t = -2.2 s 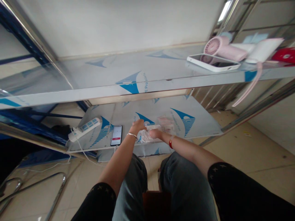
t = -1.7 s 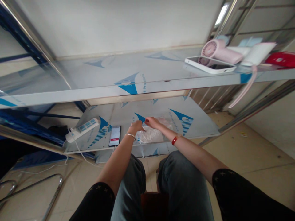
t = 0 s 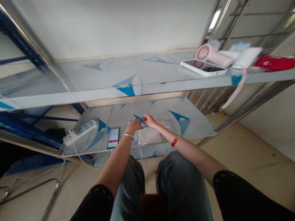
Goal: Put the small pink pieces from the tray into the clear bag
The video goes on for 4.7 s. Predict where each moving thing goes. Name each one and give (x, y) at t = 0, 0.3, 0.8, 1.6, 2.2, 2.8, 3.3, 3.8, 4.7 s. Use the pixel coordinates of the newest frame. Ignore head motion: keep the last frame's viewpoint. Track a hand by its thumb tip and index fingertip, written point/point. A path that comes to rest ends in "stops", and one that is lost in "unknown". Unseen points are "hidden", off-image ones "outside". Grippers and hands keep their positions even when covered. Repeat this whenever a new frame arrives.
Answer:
small clear plastic bag: (142, 123) (143, 122) (146, 124) (146, 120) (147, 120) (147, 119) (148, 120) (148, 121) (148, 123)
left hand: (142, 128)/(141, 124) (144, 127)/(142, 123) (147, 123)/(142, 121) (142, 121)/(141, 121) (143, 118)/(143, 119) (143, 117)/(143, 118) (145, 118)/(146, 119) (147, 119)/(147, 121) (147, 123)/(149, 124)
right hand: (143, 122)/(142, 120) (144, 122)/(142, 120) (145, 129)/(144, 122) (151, 116)/(150, 116) (151, 117)/(151, 117) (152, 116)/(151, 116) (151, 117)/(150, 118) (150, 119)/(149, 119) (149, 124)/(149, 125)

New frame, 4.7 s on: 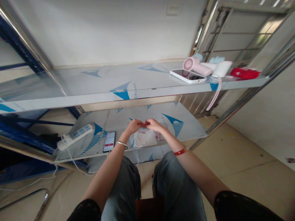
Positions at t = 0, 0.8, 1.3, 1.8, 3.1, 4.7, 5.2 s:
small clear plastic bag: (144, 125) (143, 129) (146, 131) (157, 130) hidden (157, 130) (157, 130)
left hand: (142, 126)/(144, 126) (141, 129)/(142, 130) (142, 132)/(145, 132) (143, 135)/(143, 135) (143, 134)/(143, 135) (151, 130)/(152, 139) unknown
right hand: (144, 127)/(145, 127) (143, 131)/(142, 133) (145, 134)/(150, 135) (160, 133)/(159, 133) unknown

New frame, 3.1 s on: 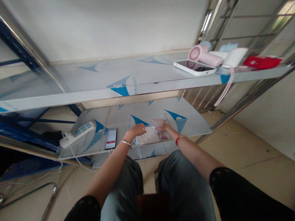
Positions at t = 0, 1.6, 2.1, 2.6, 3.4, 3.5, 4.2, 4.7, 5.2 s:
left hand: (145, 132)/(145, 132) (153, 128)/(153, 137) unknown

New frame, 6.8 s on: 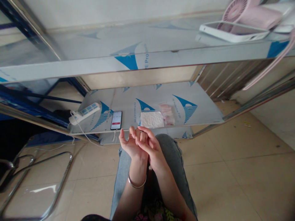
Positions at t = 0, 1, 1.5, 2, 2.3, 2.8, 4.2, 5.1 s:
left hand: (122, 129)/(133, 140) (119, 133)/(136, 127) (137, 129)/(142, 131) (162, 137)/(159, 128) (161, 138)/(157, 131) (166, 144)/(159, 131) (155, 136)/(158, 134) (154, 137)/(157, 131)
right hand: (137, 142)/(139, 128) (145, 133)/(142, 125) (156, 133)/(152, 131) (163, 131)/(161, 141) (161, 131)/(159, 141) (163, 131)/(161, 143) unknown

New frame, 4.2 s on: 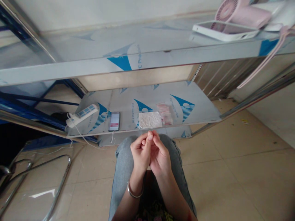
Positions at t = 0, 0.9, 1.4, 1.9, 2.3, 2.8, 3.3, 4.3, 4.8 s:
left hand: (152, 136)/(154, 134) (151, 138)/(153, 131) (151, 136)/(154, 138) (156, 139)/(156, 135) (160, 141)/(159, 137) (140, 136)/(143, 142) (135, 134)/(140, 141) (152, 140)/(152, 142) (153, 140)/(153, 142)

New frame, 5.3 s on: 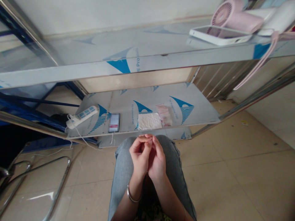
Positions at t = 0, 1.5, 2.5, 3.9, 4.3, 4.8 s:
left hand: (151, 141)/(151, 143) (150, 158)/(152, 157) (161, 170)/(172, 171) (159, 169)/(165, 168) (159, 169)/(162, 170) (159, 168)/(165, 168)
right hand: (154, 138)/(148, 137) (151, 157)/(150, 154) (158, 170)/(155, 164) (163, 165)/(158, 156) (162, 169)/(159, 159) (163, 170)/(160, 158)

